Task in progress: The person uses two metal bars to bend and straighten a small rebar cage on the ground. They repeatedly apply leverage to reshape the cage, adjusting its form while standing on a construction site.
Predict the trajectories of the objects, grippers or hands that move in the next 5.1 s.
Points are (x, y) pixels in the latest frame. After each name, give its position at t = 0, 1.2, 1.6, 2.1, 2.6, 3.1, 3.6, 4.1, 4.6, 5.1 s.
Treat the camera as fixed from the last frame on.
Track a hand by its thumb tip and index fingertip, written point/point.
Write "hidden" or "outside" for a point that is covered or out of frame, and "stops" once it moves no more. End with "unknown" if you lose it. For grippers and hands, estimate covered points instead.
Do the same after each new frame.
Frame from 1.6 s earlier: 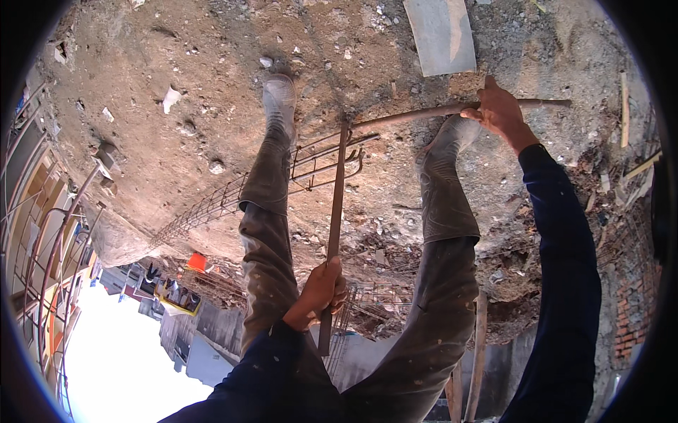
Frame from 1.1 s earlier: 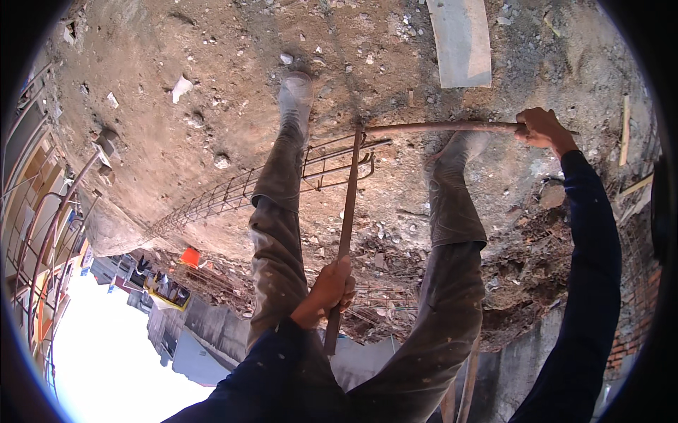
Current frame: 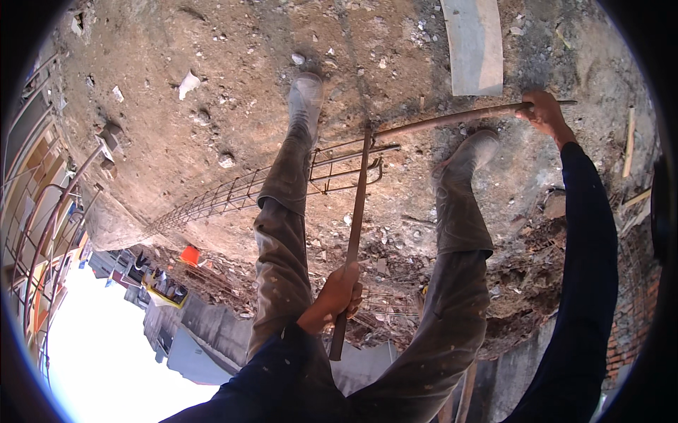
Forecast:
rusty rebar bending bar with hooked tip: (353, 243) (386, 242) (387, 236) (398, 235) (398, 240) (392, 242) (382, 240) (361, 238) (353, 235) (349, 224)
long rusty metal pipe: (475, 114) (485, 139) (486, 159) (479, 186) (488, 178) (483, 192) (435, 236) (377, 256) (339, 230) (363, 255)
left hand: (357, 263)/(358, 280) (399, 241)/(399, 261) (397, 227)/(398, 247) (409, 236)/(413, 257) (408, 245)/(414, 269) (402, 244)/(405, 268) (393, 234)/(394, 255) (370, 227)/(371, 250) (365, 224)/(363, 243) (360, 214)/(357, 231)
right hand: (522, 115)/(529, 107) (515, 150)/(542, 150) (508, 175)/(536, 178) (518, 218)/(523, 219) (537, 190)/(520, 210) (521, 209)/(523, 231) (453, 263)/(452, 287) (380, 294)/(375, 318) (310, 289)/(311, 296) (358, 275)/(352, 293)

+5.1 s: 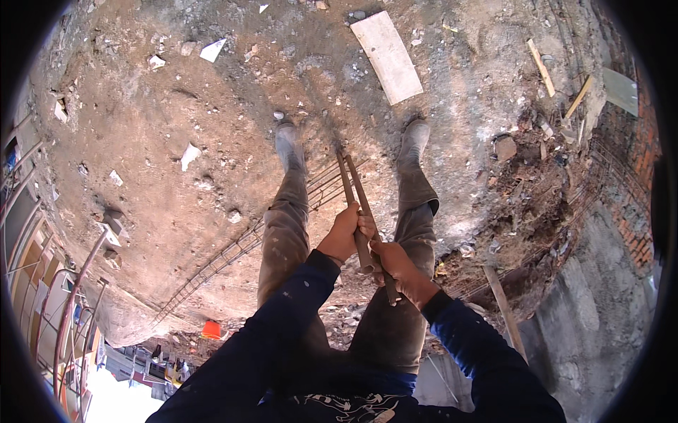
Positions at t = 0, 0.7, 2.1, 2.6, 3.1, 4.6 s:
rusty rebar bending bar with hooked tip: (353, 211) (374, 215) (338, 226) (342, 222) (341, 230) (336, 220)
long rusty metal pipe: (371, 224) (368, 217) (362, 228) (350, 236) (348, 241) (412, 245)
left hand: (358, 202)/(360, 213) (385, 233)/(395, 246) (355, 245)/(354, 249) (350, 249)/(345, 243) (338, 255)/(333, 253) (340, 274)/(332, 272)
right hand: (373, 240)/(374, 254) (364, 222)/(364, 242) (357, 247)/(356, 263) (337, 257)/(336, 268) (333, 257)/(330, 268) (420, 293)/(423, 298)

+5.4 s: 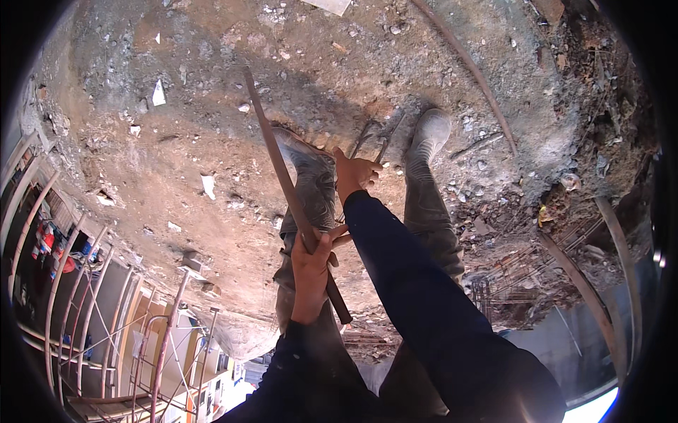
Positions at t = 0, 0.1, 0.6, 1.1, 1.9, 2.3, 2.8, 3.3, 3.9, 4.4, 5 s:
rusty rebar bending bar with hooked tip: (290, 196) (285, 186) (283, 178) (286, 197) (330, 268) (321, 260) (330, 232) (327, 221) (342, 222) (343, 212) (324, 192)
long narrow rebar cage: (366, 148) (364, 148) (332, 197) (329, 198) (327, 205) (322, 202) (324, 200) (326, 200) (329, 205) (330, 201) (329, 216)
left hand: (327, 234)/(322, 237) (321, 225)/(315, 228) (301, 221)/(300, 223) (303, 241)/(300, 244) (310, 314)/(334, 322) (303, 308)/(332, 322) (322, 248)/(345, 264) (313, 241)/(333, 259) (334, 233)/(346, 253) (328, 228)/(337, 250) (313, 184)/(319, 198)
right hand: (340, 153)/(380, 172) (347, 151)/(379, 167) (347, 156)/(373, 160) (340, 155)/(366, 155) (355, 167)/(355, 157) (350, 166)/(352, 160) (351, 166)/(353, 162) (347, 172)/(351, 168) (348, 173)/(352, 163) (349, 155)/(350, 158) (349, 165)/(349, 169)

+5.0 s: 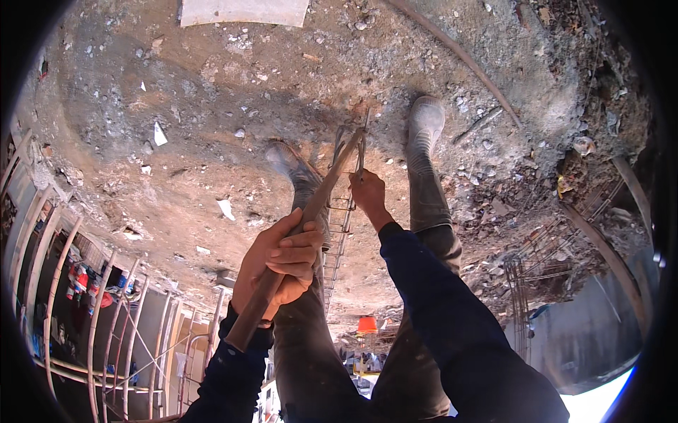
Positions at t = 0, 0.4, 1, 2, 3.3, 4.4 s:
rusty rebar bending bar with hooked tip: (307, 219) (302, 192) (324, 192) (343, 209) (353, 207) (369, 198)
long rusty metal pipe: (458, 50) (458, 50) (458, 50) (487, 58) (412, 26) (401, 18)
left hand: (298, 213)/(302, 227) (303, 169)/(304, 182) (320, 177)/(323, 189) (343, 173)/(345, 187) (350, 173)/(352, 189) (356, 166)/(364, 177)
right hand: (351, 174)/(352, 177) (347, 167)/(352, 171) (468, 79)/(479, 74) (508, 58)/(527, 52) (422, 10)/outside (408, 8)/outside

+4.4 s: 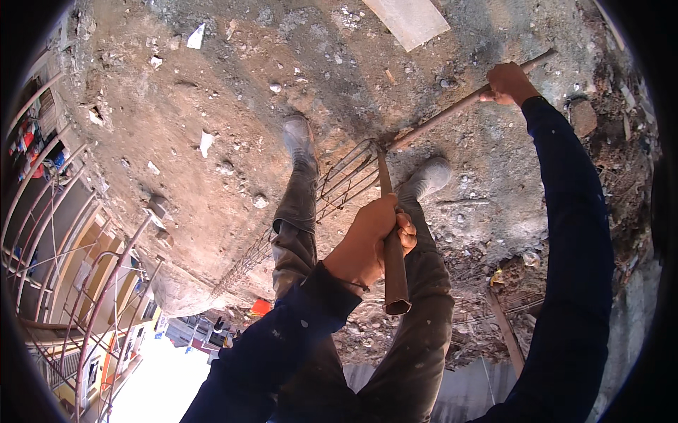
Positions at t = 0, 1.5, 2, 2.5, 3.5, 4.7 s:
rusty rebar bending bar with hooked tip: (392, 224) (412, 234) (423, 245) (365, 195) (367, 239) (347, 242)
long rusty metal pipe: (472, 97) (447, 94) stops
left hand: (396, 196)/(397, 207) (412, 211)/(420, 228) (424, 212)/(432, 228) (373, 176)/(378, 187) (380, 219)/(380, 236) (361, 222)/(363, 243)
right hand: (485, 98)/(500, 86) (429, 145)/(431, 137) (365, 186)/(379, 175) (327, 183)/(351, 183) (329, 176)/(340, 174) (336, 178)/(346, 171)

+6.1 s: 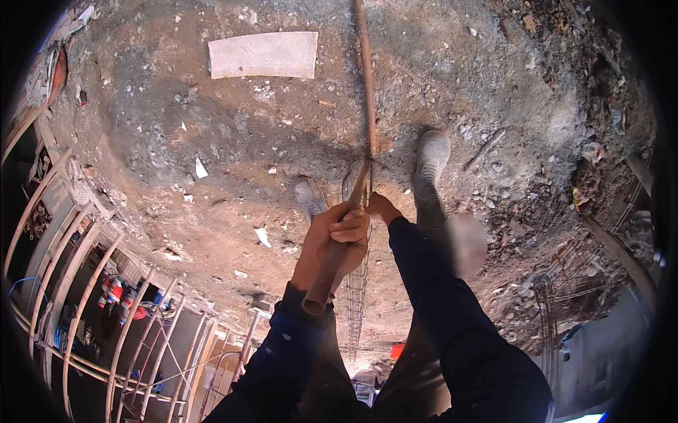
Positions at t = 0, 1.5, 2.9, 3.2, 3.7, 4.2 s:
rusty rebar bending bar with hooked tip: (344, 227) (354, 232) (355, 238) (360, 231) (374, 219) (335, 223)
long rusty metal pipe: (368, 72) (380, 61) (374, 62) (368, 51) (368, 52) (350, 62)
long narrow rebar cage: (358, 264) (300, 237) stops
left hand: (349, 201)/(350, 210) (355, 200)/(351, 215) (356, 203)/(350, 218) (358, 203)/(355, 215) (370, 190)/(367, 206) (339, 194)/(338, 200)
right hand: (366, 206)/(373, 193) (373, 10)/(387, 11) (362, 5)/(369, 15) (356, 6)/(363, 13) (356, 8)/(364, 13) (355, 19)/(366, 28)

